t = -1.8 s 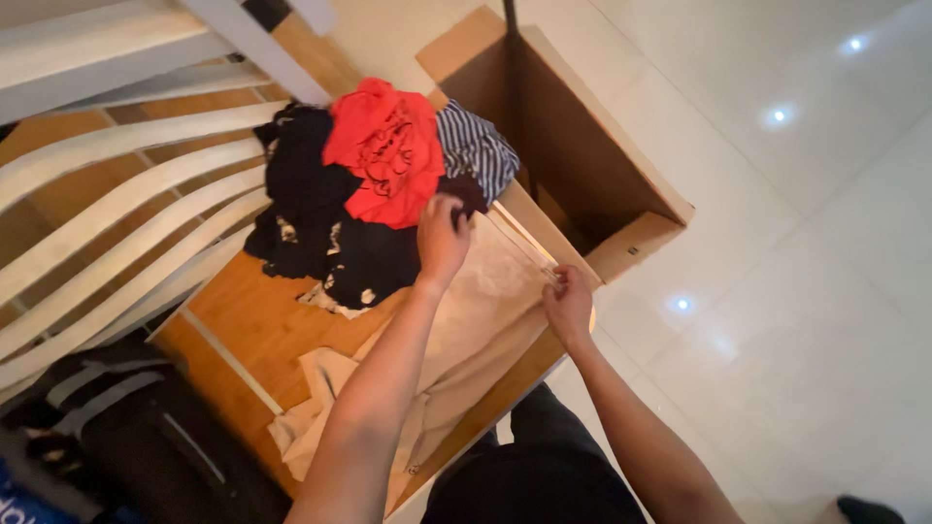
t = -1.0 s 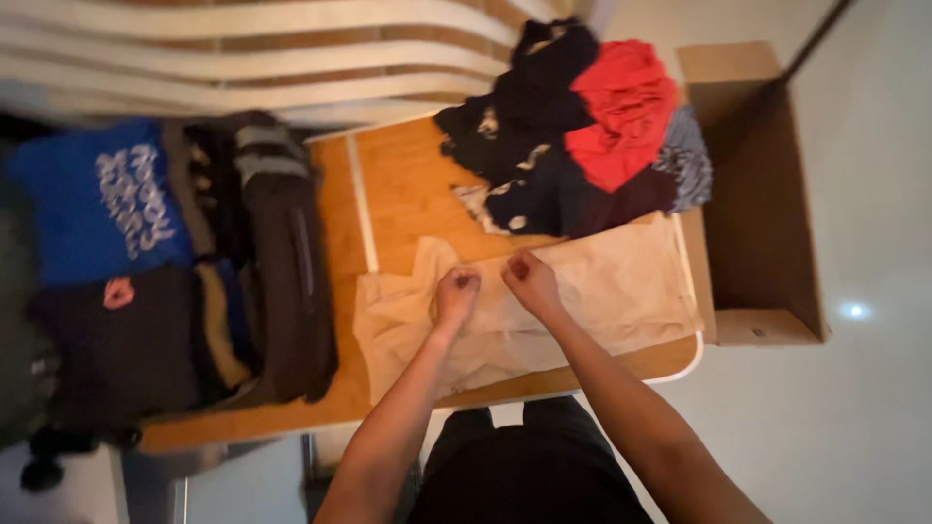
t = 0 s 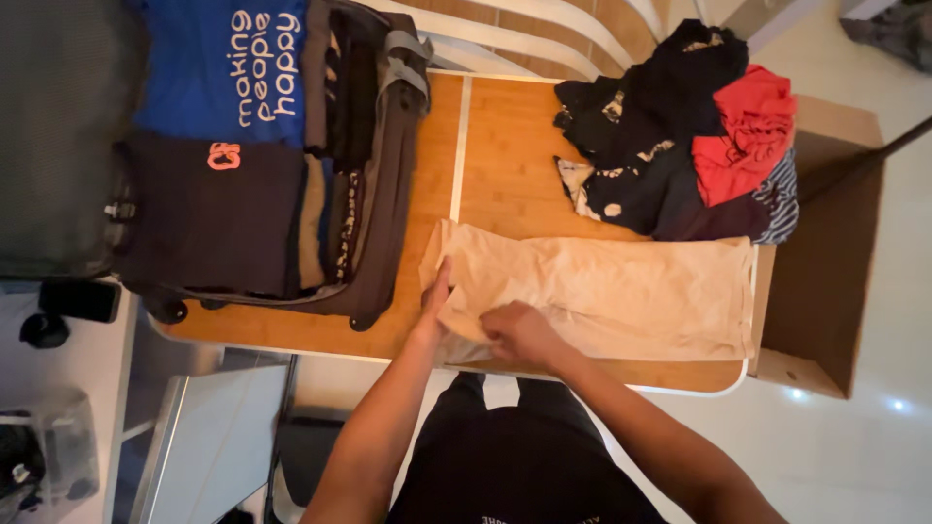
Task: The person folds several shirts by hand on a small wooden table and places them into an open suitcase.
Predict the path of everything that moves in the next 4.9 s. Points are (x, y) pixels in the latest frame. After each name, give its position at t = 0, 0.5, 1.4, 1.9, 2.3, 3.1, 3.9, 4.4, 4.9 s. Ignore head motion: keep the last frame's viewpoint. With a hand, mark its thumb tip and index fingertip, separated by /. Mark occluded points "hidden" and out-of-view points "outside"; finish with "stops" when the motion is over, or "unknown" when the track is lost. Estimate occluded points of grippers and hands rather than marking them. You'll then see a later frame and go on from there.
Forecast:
beige T-shirt with lettering: (585, 297) (596, 306) (591, 299) (591, 298) (594, 298) (598, 295) (573, 296) (573, 276) (566, 274)
left hand: (447, 260)/(464, 272) (450, 290)/(446, 268) (480, 289)/(471, 286) (458, 263)/(455, 242) (470, 294)/(453, 284) (516, 324)/(506, 329) (548, 305)/(543, 301) (631, 280)/(632, 272) (672, 255)/(669, 270)
right hand: (492, 345)/(498, 335) (511, 382)/(486, 361) (516, 279)/(507, 251) (533, 251)/(532, 232) (535, 311)/(552, 298) (531, 353)/(530, 348) (660, 339)/(669, 333) (723, 320)/(744, 321) (715, 297)/(755, 297)

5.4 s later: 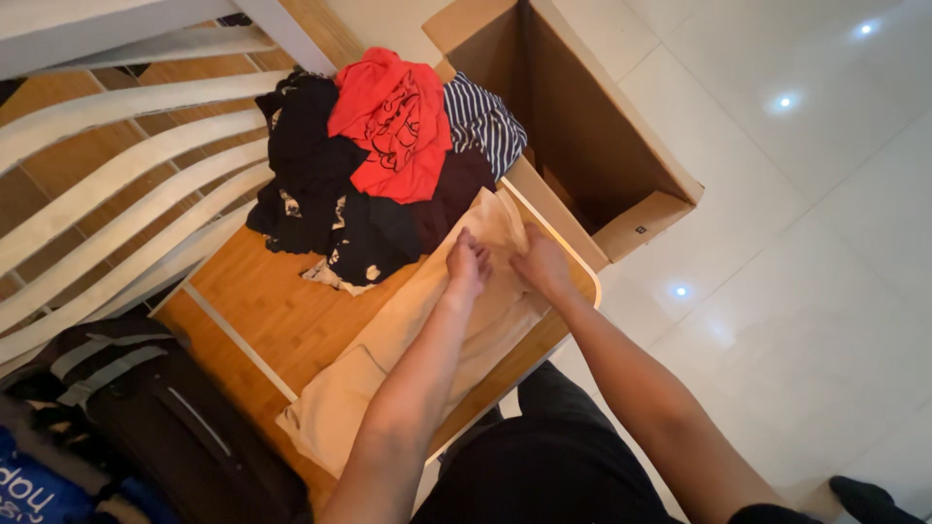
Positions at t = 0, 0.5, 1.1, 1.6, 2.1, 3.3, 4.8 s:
beige T-shirt with lettering: (411, 332) (388, 369) (389, 378) (397, 376) (397, 375) (384, 385) (355, 415)
left hand: (464, 227)/(476, 237) (465, 264)/(453, 257) (383, 322)/(384, 318) (365, 343)/(362, 348) (411, 279)/(403, 288) (414, 325)/(406, 323) (320, 435)/(322, 419)
right hand: (514, 258)/(527, 226) (454, 322)/(443, 300) (408, 386)/(399, 375) (420, 424)/(399, 411) (470, 383)/(455, 364) (461, 343)/(471, 312) (402, 485)/(392, 476)

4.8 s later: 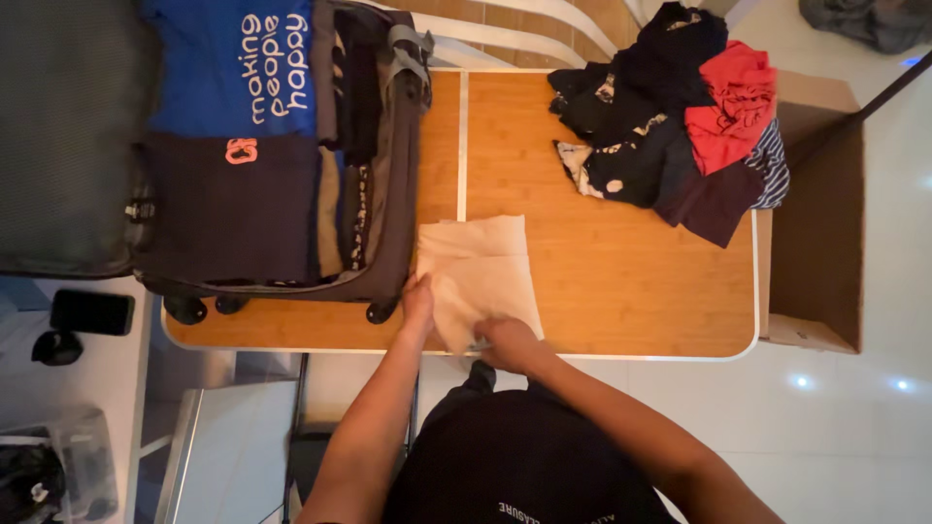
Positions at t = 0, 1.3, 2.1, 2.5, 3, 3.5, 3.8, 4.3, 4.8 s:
beige T-shirt with lettering: (478, 277) (486, 291) (480, 275) (580, 211) (561, 265) (547, 263) (549, 260) (563, 260) (564, 261)
left hand: (428, 269)/(432, 262) (516, 238)/(515, 232) (486, 249)/(501, 265) (490, 215)/(541, 226) (486, 281)/(480, 281) (505, 210)/(504, 212) (497, 210)/(489, 206) (499, 277)/(493, 286) (503, 276)/(495, 283)
right hand: (484, 352)/(480, 338) (522, 345)/(520, 328) (510, 293)/(517, 278) (567, 269)/(581, 244) (569, 321)/(584, 300) (608, 242)/(613, 246) (630, 243)/(635, 239) (568, 331)/(568, 315) (571, 320)/(573, 320)

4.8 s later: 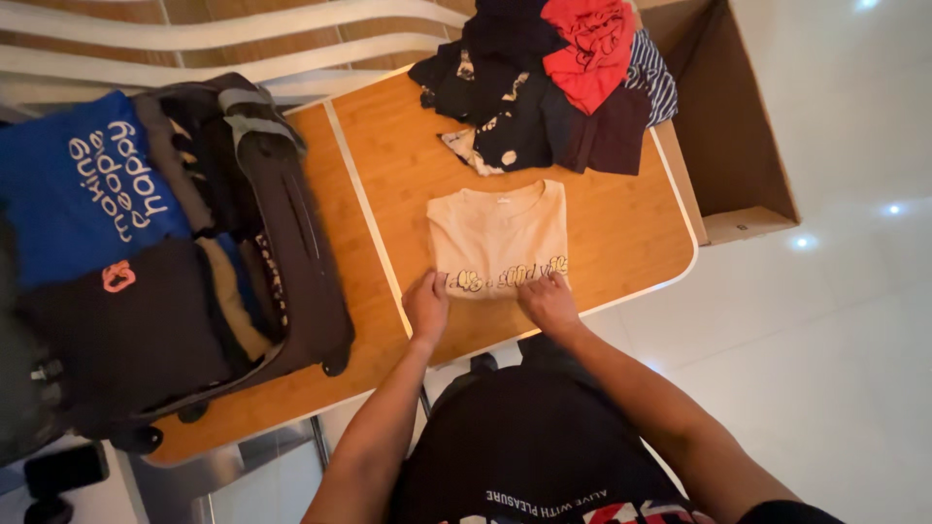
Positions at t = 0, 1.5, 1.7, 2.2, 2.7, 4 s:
beige T-shirt with lettering: (499, 240) (503, 245) (516, 246) (513, 264) (500, 275) (233, 333)
left hand: (444, 275)/(440, 284) (492, 228)/(476, 204) (498, 232)/(477, 218) (500, 238)/(500, 237) (473, 263)/(471, 253) (182, 337)/(196, 307)
right hand: (524, 295)/(527, 295) (521, 277)/(517, 277) (544, 261)/(540, 265) (541, 259)/(531, 256) (531, 261)/(515, 257) (280, 291)/(269, 284)

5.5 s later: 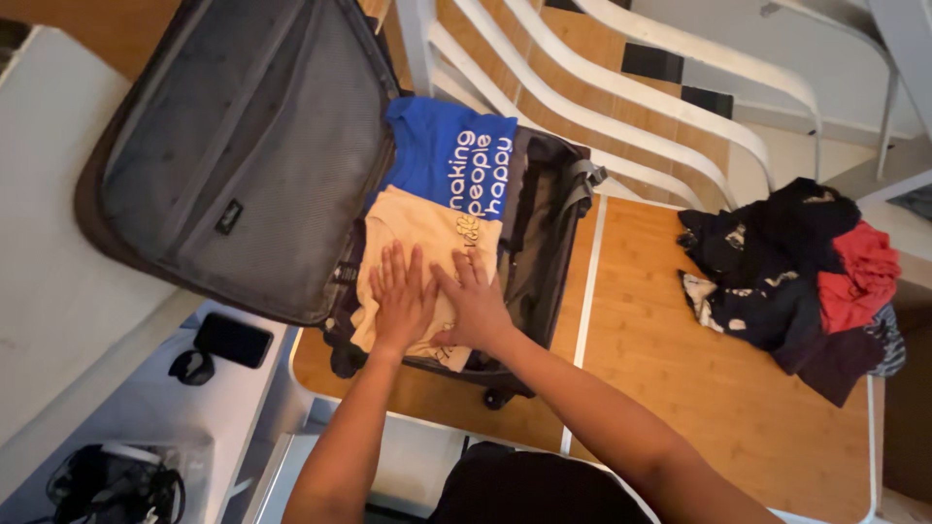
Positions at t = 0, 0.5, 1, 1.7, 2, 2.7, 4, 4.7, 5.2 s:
beige T-shirt with lettering: (427, 274) (431, 260) (408, 237) stops
black shirt with leopard-print pocket: (772, 230) (772, 230) (772, 230) (772, 230) (772, 230) (736, 205) (657, 281) (630, 356) (642, 348)
left hand: (437, 280)/(417, 245) (445, 260)/(427, 231) (569, 285)/(566, 268) (609, 325)/(614, 327) (641, 314)/(646, 315) (644, 321)/(650, 321) (590, 320)/(584, 332) (565, 430)/(554, 428) (596, 367)/(589, 370)
right hand: (439, 343)/(436, 263) (453, 316)/(460, 248) (575, 304)/(583, 280) (687, 323)/(694, 314) (722, 305)/(729, 299) (733, 226)/(767, 210) (655, 381)/(659, 376) (629, 474)/(624, 464) (695, 416)/(684, 408)

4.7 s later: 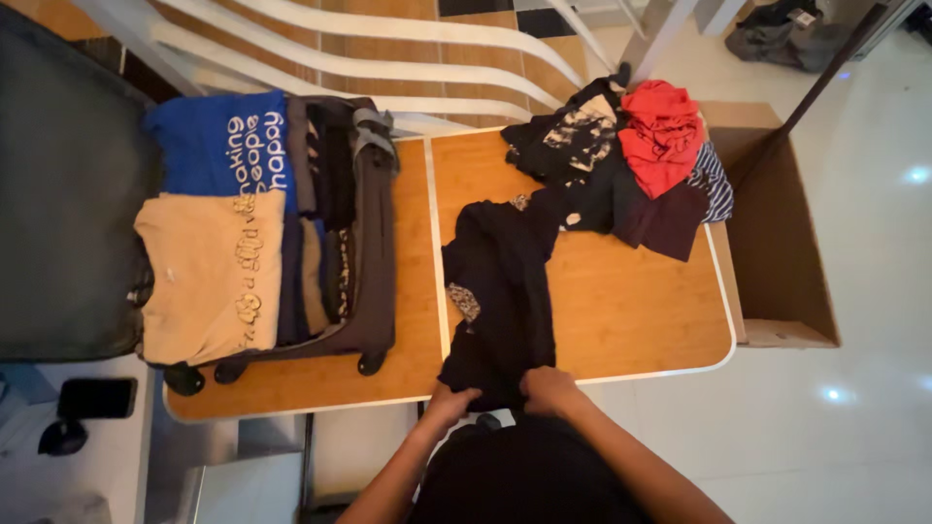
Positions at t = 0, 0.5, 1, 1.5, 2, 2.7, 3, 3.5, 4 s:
black shirt with leopard-print pocket: (502, 298) (502, 288) (496, 286) (491, 286) (524, 271) (525, 272) (527, 264) (510, 279) (572, 228)
left hand: (474, 387)/(468, 389) (479, 320)/(476, 325) (473, 272)/(460, 266) (486, 260)/(471, 259) (471, 231)/(486, 240) (465, 298)/(451, 289) (532, 330)/(522, 278) (465, 242)/(469, 229) (433, 229)/(427, 209)
right hand: (531, 406)/(528, 399) (570, 332)/(560, 328) (536, 275)/(546, 265) (515, 260)/(511, 254) (576, 207)/(570, 194) (598, 269)/(589, 266) (536, 309)/(526, 302) (578, 265)/(576, 254) (635, 214)/(639, 202)

